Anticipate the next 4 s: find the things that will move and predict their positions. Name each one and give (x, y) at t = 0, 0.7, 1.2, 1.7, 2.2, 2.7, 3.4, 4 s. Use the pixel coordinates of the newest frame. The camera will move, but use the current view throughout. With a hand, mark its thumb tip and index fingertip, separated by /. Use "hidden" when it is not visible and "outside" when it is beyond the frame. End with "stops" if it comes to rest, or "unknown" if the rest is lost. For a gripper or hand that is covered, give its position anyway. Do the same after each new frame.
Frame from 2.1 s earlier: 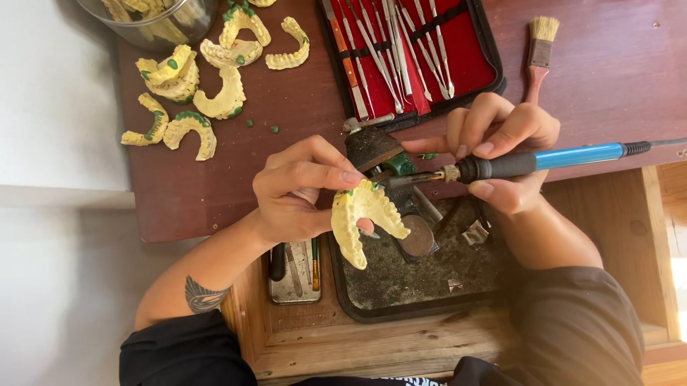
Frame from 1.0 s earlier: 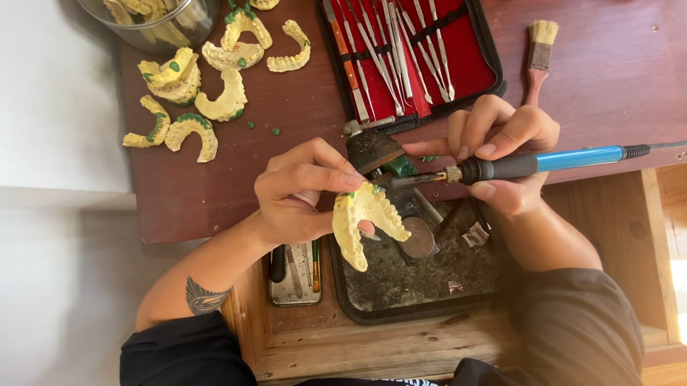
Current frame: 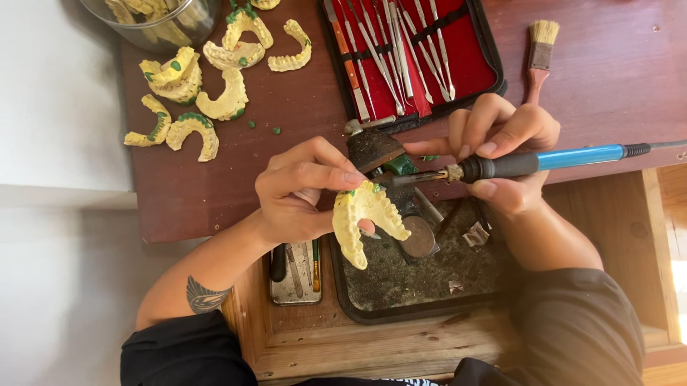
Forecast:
yellow dental cast with green wax spots: (364, 208) (364, 209) (355, 197) (354, 192) (356, 199) (358, 206) (363, 208) (365, 210)
blue soldering iron: (528, 163) (530, 161) (573, 127) (561, 135) (561, 135) (562, 134) (546, 163) (525, 168)
left hand: (369, 228)/(355, 182) (369, 228)/(355, 182) (359, 211)/(355, 160) (356, 203)/(339, 156) (362, 202)/(350, 172) (365, 213)/(354, 179) (369, 226)/(353, 179) (370, 228)/(355, 187)
right hand: (481, 189)/(494, 156) (482, 186)/(496, 153) (524, 147)/(534, 118) (509, 161)/(519, 131) (505, 158)/(518, 131) (507, 158)/(518, 131) (499, 187)/(508, 155) (477, 192)/(490, 162)

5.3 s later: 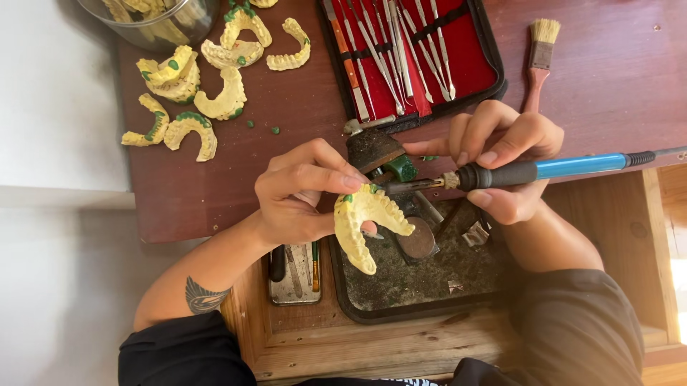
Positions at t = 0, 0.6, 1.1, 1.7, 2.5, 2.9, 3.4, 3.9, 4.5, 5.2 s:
yellow dental cast with green wax spots: (365, 211) (365, 211) (365, 211) (363, 211) (358, 202) (357, 195) (357, 196) (354, 193) stops
blue soldering iron: (527, 172) (527, 171) (527, 171) (533, 169) (564, 138) (560, 138) (564, 137) (540, 180) (532, 184) (530, 182)
left hand: (371, 229)/(355, 185) (368, 229)/(353, 186) (370, 230)/(354, 186) (370, 229)/(354, 185) (363, 213)/(352, 178) (359, 204)/(353, 168) (358, 210)/(353, 165) (343, 198)/(351, 153) (335, 192)/(354, 151) (338, 194)/(354, 153)
right hand: (477, 195)/(492, 164) (476, 195)/(492, 165) (478, 195)/(494, 164) (487, 195)/(503, 162) (512, 161)/(523, 135) (505, 160)/(520, 137) (508, 161)/(524, 134) (493, 206)/(509, 174) (481, 209)/(495, 179) (480, 206)/(495, 179)

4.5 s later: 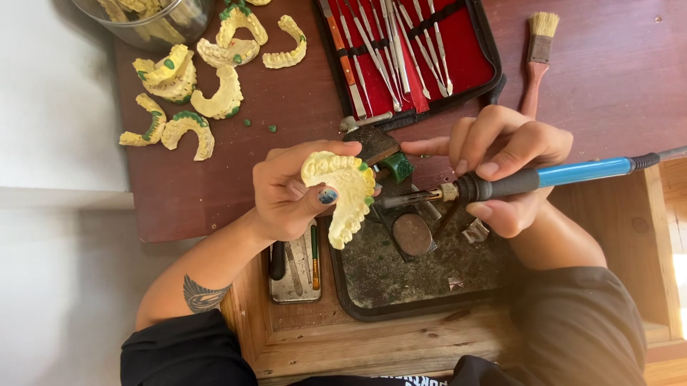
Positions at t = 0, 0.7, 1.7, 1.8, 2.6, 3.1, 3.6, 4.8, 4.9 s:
blue soldering iron: (528, 180) (526, 178) (524, 177) (524, 177) (525, 174) (526, 175) (525, 175) (557, 150) (569, 137)
left hand: (330, 189)/(350, 148) (334, 192)/(350, 150) (334, 191)/(348, 152) (334, 192)/(349, 153) (334, 192)/(349, 153) (334, 194)/(349, 154) (334, 194)/(349, 154) (334, 201)/(350, 151) (336, 207)/(347, 152)
right hand: (477, 206)/(490, 175) (476, 202)/(491, 175) (474, 203)/(489, 173) (474, 203)/(489, 173) (476, 204)/(490, 171) (476, 204)/(489, 171) (474, 203)/(488, 170) (505, 175)/(520, 143) (515, 157)/(531, 131)

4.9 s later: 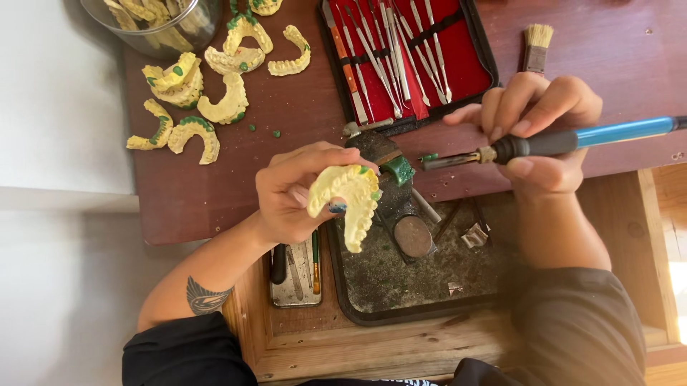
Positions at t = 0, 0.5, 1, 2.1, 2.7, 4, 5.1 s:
yellow dental cast with green wax spots: (352, 194) (362, 211) stops
blue soldering iron: (564, 142) (555, 135) (554, 135) (540, 156) (524, 165) stops
left hand: (340, 208)/(350, 155) (367, 226)/(355, 189) (368, 228)/(355, 185) stops
right hand: (512, 161)/(527, 136) (500, 157)/(515, 132) (499, 157)/(515, 131) (495, 179)/(505, 152) (481, 193)/(490, 161) stops

